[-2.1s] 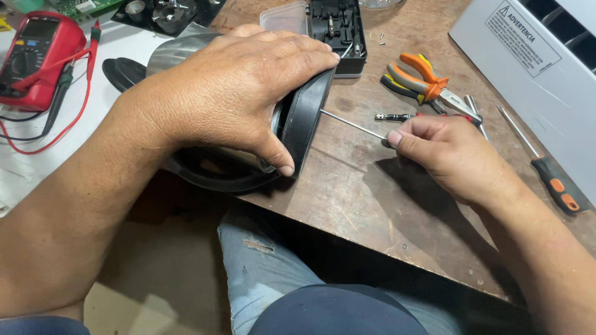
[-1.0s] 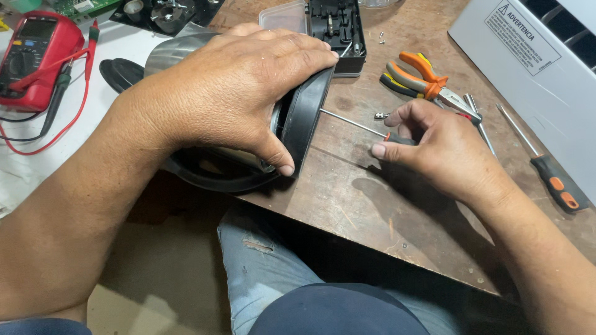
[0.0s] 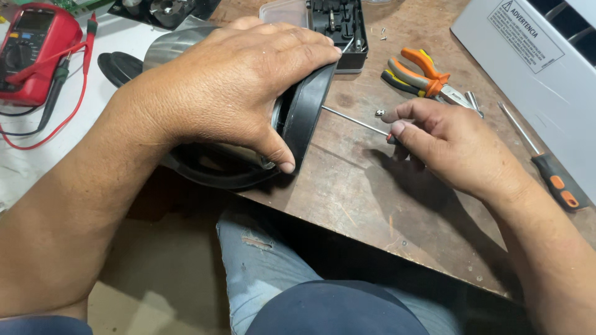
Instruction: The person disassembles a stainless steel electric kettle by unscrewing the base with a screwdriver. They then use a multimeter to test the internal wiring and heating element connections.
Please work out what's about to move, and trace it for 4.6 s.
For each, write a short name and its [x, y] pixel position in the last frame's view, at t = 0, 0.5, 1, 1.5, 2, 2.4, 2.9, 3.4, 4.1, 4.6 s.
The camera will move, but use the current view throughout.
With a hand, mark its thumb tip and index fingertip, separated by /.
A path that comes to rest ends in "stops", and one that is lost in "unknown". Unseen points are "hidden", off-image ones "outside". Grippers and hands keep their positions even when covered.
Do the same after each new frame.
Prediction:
stainless steel electric kettle: [197, 63] [197, 64] [199, 63] [196, 63] [204, 63] [206, 78] [194, 108] [194, 108] [194, 108] [213, 88]
round black kettle base cover: [307, 115] [306, 116] [307, 116] [314, 119] [346, 122] [360, 143] [347, 143] [327, 181] [313, 189] [315, 189]
thin screwdriver with dark grey and orange handle: [387, 136] [391, 132] [388, 137] [392, 141] [407, 149] stops
left hand: [288, 177]/[337, 56] [287, 178]/[336, 58] [288, 179]/[338, 58] [286, 181]/[348, 66] [312, 190]/[376, 65] [352, 138]/[361, 100] [306, 214]/[298, 192] [251, 227]/[269, 201] [233, 233]/[246, 212] [237, 167]/[197, 131]
right hand: [398, 129]/[383, 125] [387, 148]/[394, 127] [379, 155]/[390, 139] [388, 155]/[393, 141] [357, 140]/[384, 53] [362, 135]/[383, 74] [392, 144]/[375, 119] [370, 206]/[364, 180] [365, 193]/[351, 162] [296, 147]/[300, 126]

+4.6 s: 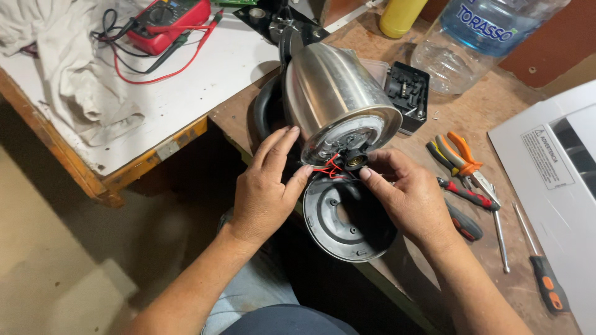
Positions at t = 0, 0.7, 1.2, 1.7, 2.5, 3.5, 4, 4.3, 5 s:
stainless steel electric kettle: [335, 102] [359, 107] [359, 107] [359, 107] [359, 107] [356, 118] stops
round black kettle base cover: [349, 216] [349, 216] [357, 208] [368, 208] [367, 215] stops
red and black bit driver: [461, 191] [461, 191] [461, 191] [459, 185] [459, 203] [409, 180] [416, 172] [416, 170] [419, 167]
left hand: [308, 167]/[297, 127] [317, 183]/[316, 147] [341, 240]/[344, 221] [362, 245]/[366, 234] [438, 186]/[441, 179] [411, 80]/[387, 92] [408, 70]/[375, 81] [404, 67]/[378, 78] [401, 69]/[380, 75]
right hand: [359, 172]/[364, 158] [412, 175]/[413, 167] [546, 180]/[537, 171] [468, 200]/[460, 187] [456, 207]/[452, 197] [418, 197]/[411, 188] [432, 183]/[418, 186] [433, 183]/[420, 184] [436, 176]/[420, 183]

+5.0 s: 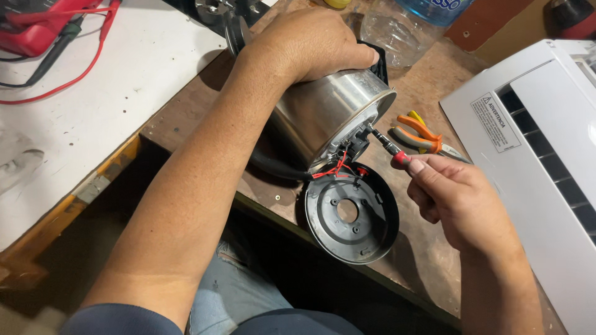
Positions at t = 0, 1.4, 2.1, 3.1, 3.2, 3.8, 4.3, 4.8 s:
red and black bit driver: [400, 159] [402, 154] [399, 155] [405, 151] [403, 150] [397, 150] [409, 144] [394, 146]
left hand: [371, 52]/[342, 58] [366, 55]/[341, 72] [368, 52]/[340, 67] [367, 49]/[326, 63] [371, 52]/[330, 70] [373, 58]/[349, 59] [380, 55]/[354, 58] [384, 54]/[358, 57]
right hand: [414, 162]/[397, 171] [411, 155]/[408, 148] [413, 151]/[400, 188] [401, 162]/[407, 147] [394, 164]/[403, 148] [397, 157]/[392, 157] [398, 158]/[404, 141] [392, 154]/[390, 151]

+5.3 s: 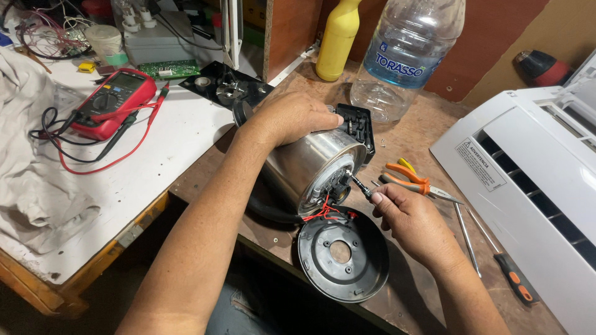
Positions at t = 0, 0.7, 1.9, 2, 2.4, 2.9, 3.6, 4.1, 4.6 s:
red and black bit driver: [371, 195] [392, 201] [378, 226] [378, 228] [383, 233] [404, 235] [402, 243] [402, 244] [390, 248]
left hand: [345, 123]/[333, 124] [335, 119]/[330, 123] [324, 278]/[324, 276] [318, 277]/[320, 275] [320, 273]/[323, 273] [365, 259]/[364, 230] [399, 249]/[404, 237] [393, 246]/[396, 238] [371, 240]/[370, 236]
right hand: [375, 195]/[369, 204] [396, 208]/[390, 206] [406, 222]/[400, 226] [402, 225]/[400, 233] [413, 231]/[410, 240] [409, 242]/[405, 235] [403, 249]/[395, 239] [405, 248]/[397, 239] [394, 254]/[389, 245]

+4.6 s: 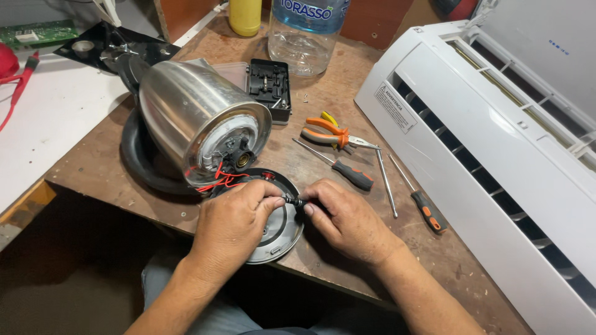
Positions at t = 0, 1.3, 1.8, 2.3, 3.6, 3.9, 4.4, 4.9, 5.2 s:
stainless steel electric kettle: [197, 119] [197, 119] [197, 119] [197, 119] [197, 119] [197, 119] [197, 119] [197, 119] [211, 127]
red and black bit driver: [301, 202] [313, 190] [291, 197] [289, 195] [288, 194] [293, 189] [344, 172] [276, 190] [248, 189]
red multimeter probe: [23, 78] [24, 62] [11, 140] [219, 213] [225, 204] [199, 211] [226, 218] [210, 218] [210, 218]
left hand: [282, 197]/[282, 194] [16, 82]/[32, 81] outside [202, 222]/[198, 221] [213, 215]/[202, 215] [183, 225]/[179, 220] [220, 224]/[214, 208] [161, 119]/[167, 114] [236, 86]/[242, 87]
right hand: [305, 207]/[301, 199] [320, 193]/[311, 183] [297, 205]/[288, 191] [294, 202]/[286, 190] [294, 202]/[288, 189] [299, 196]/[292, 185] [332, 177]/[339, 162] [282, 213]/[286, 191] [261, 217]/[256, 194]

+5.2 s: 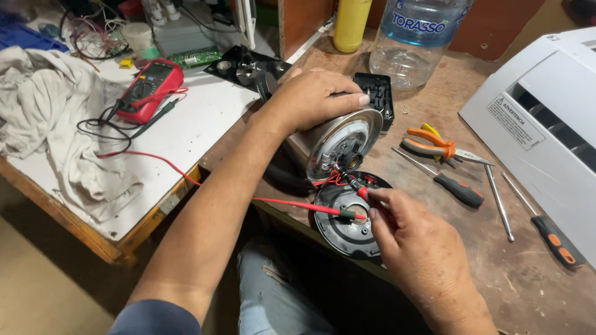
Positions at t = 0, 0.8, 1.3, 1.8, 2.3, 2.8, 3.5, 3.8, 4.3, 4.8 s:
right hand: [374, 218]/[368, 197] [361, 206]/[355, 192] [359, 192]/[369, 205] [371, 194]/[374, 183] [366, 201]/[369, 180] [358, 208]/[369, 177] [368, 196]/[374, 175] [367, 192]/[372, 163] [372, 195]/[373, 164] [373, 197]/[376, 167]

